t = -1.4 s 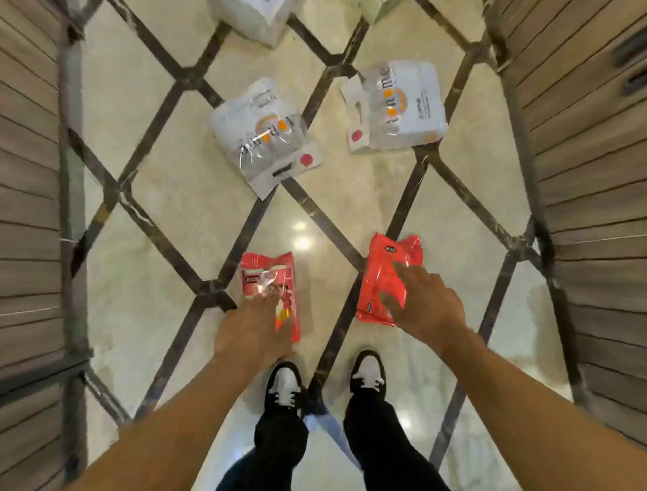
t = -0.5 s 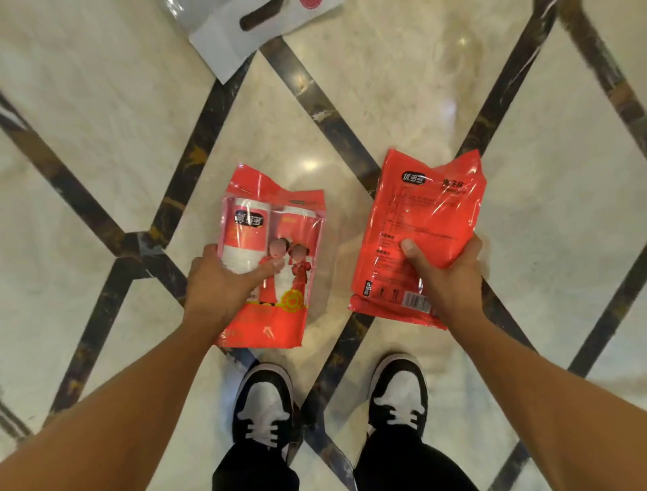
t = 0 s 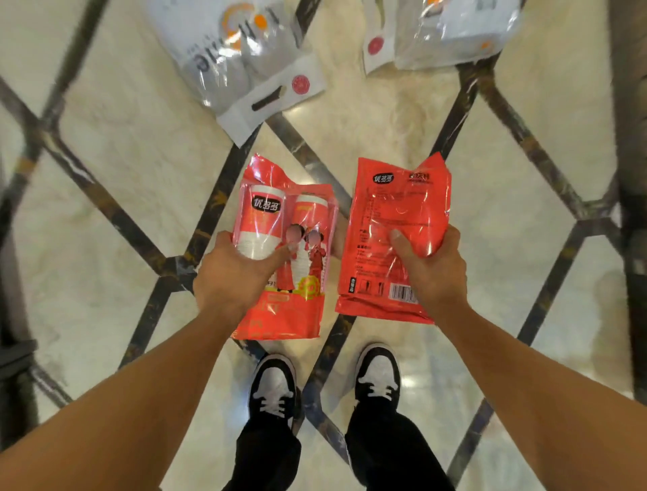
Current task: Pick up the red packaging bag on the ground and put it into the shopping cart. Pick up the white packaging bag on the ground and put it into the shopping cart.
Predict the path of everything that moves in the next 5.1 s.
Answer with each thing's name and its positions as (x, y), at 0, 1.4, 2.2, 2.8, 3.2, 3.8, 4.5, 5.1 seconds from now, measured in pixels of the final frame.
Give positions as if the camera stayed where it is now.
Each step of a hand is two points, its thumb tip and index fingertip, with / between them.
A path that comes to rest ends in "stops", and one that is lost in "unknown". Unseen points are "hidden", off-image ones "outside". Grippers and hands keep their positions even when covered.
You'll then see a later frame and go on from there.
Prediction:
red pack of paper cups: (283, 253) hidden hidden hidden hidden outside outside outside
red pack of paper cups: (396, 239) hidden hidden hidden hidden outside hidden hidden

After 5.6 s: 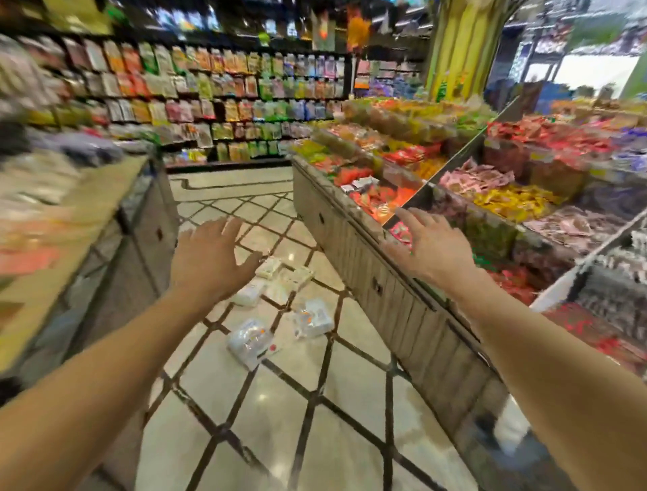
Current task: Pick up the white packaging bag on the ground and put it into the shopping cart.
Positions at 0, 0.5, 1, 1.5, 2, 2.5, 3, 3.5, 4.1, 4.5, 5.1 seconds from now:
white tohome bag of plastic bowls: (252, 342) (252, 342) (252, 342) (252, 342) (252, 342) (244, 338) (238, 303) (231, 205) (233, 73) (238, 72) (285, 103)
left hand: (261, 251)/(237, 217) (221, 204)/(201, 188) (217, 206)/(204, 197) (211, 239)/(199, 239) (236, 314)/(225, 320) (232, 325)/(226, 335) (226, 302)/(220, 309) (222, 217)/(217, 225) (219, 110)/(217, 116) (238, 82)/(234, 87) (295, 90)/(297, 96)
right hand: (380, 238)/(396, 205) (284, 199)/(294, 181) (257, 197)/(265, 185) (243, 227)/(249, 223) (247, 304)/(252, 301) (245, 317)/(247, 317) (242, 295)/(246, 295) (240, 213)/(245, 214) (240, 110)/(246, 112) (261, 82)/(269, 85) (311, 88)/(330, 91)

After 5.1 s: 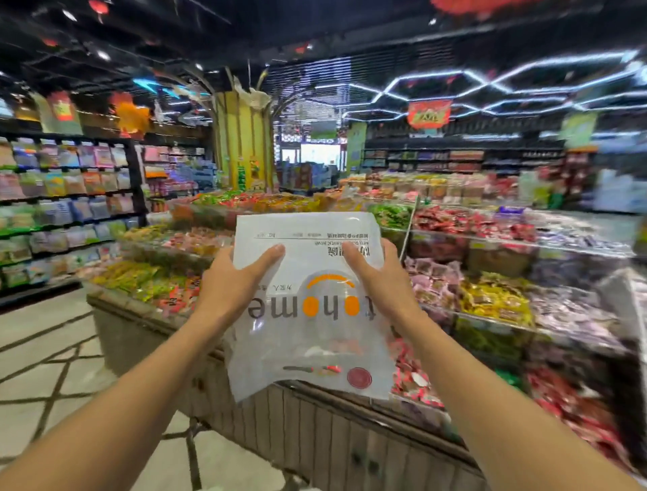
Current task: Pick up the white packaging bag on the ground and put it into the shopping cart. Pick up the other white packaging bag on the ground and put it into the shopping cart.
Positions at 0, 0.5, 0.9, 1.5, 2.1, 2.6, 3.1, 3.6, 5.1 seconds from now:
white tohome bag of plastic bowls: (309, 304) outside hidden hidden hidden outside outside outside hidden
left hand: (279, 246)/(266, 253) outside unknown
right hand: (344, 242)/(356, 235) outside unknown

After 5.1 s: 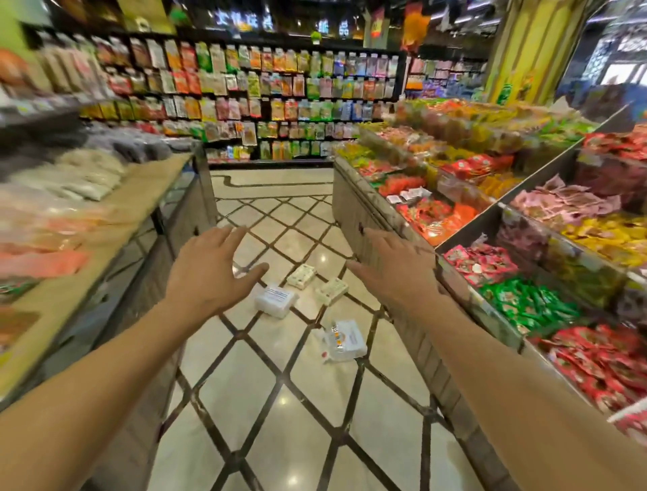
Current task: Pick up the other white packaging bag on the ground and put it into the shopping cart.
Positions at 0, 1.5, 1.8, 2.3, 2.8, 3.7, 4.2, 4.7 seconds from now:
white tohome bag of plastic bowls: (343, 341) (343, 341) (343, 341) (343, 341) (343, 339) (381, 277) (400, 225) (375, 286)
left hand: (270, 262)/(245, 224) (333, 202)/(330, 195) (346, 225)/(343, 223) (342, 307)/(340, 306) (343, 326)/(343, 323) (384, 255)/(388, 261) (404, 187)/(428, 208) (385, 218)/(427, 262)
right hand: (347, 258)/(366, 227) (352, 207)/(364, 204) (356, 236)/(368, 237) (348, 318)/(360, 324) (348, 339)/(362, 351) (395, 277)/(402, 285) (408, 210)/(421, 232) (364, 258)/(372, 309)

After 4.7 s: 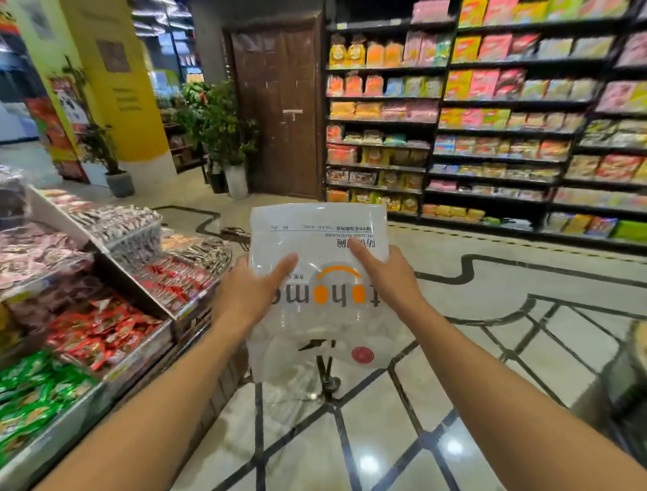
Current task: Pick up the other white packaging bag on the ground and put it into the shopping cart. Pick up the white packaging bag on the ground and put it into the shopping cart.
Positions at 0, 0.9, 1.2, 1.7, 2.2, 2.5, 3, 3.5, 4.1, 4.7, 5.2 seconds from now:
white tohome bag of plastic bowls: (318, 289) (386, 213) (380, 203) (365, 187) (332, 203) (322, 216) (327, 244) (328, 237) (340, 225) hidden hidden
left hand: (295, 251)/(277, 260) (376, 192)/(361, 208) (369, 188)/(358, 199) (350, 185)/(339, 196) (320, 209)/(309, 221) (312, 227)/(301, 236) (326, 250)/(320, 263) (320, 250)/(305, 262) (291, 213)/(271, 210) (330, 275)/(316, 284) (367, 458)/outside
right hand: (351, 238)/(358, 247) (403, 194)/(410, 203) (392, 187)/(400, 194) (365, 180)/(369, 184) (328, 198)/(328, 201) (319, 214)/(319, 214) (325, 240)/(323, 241) (324, 237)/(320, 236) (290, 214)/(274, 211) (290, 232)/(251, 235) (264, 388)/(199, 412)

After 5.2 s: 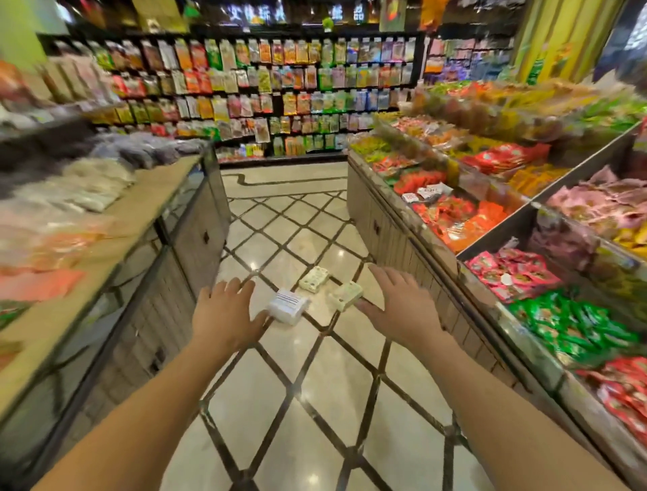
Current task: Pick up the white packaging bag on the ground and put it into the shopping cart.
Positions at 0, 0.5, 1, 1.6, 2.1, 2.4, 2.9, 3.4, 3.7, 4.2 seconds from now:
white bag with dark printed stripes: (287, 306) (287, 306) (287, 306) (287, 306) (287, 306) (287, 306) (289, 304) (297, 261) (316, 208) (334, 114)
left hand: (268, 309)/(251, 285) (275, 238)/(261, 225) (260, 183)/(250, 176) (263, 193)/(257, 192) (275, 252)/(273, 250) (277, 288)/(275, 285) (281, 297)/(278, 290) (288, 251)/(281, 244) (306, 199)/(303, 191) (316, 110)/(326, 97)
right hand: (354, 298)/(370, 261) (331, 232)/(341, 215) (284, 178)/(293, 168) (282, 188)/(289, 184) (284, 255)/(292, 253) (286, 289)/(296, 287) (289, 299)/(301, 297) (299, 253)/(312, 253) (318, 199)/(330, 200) (331, 108)/(350, 104)

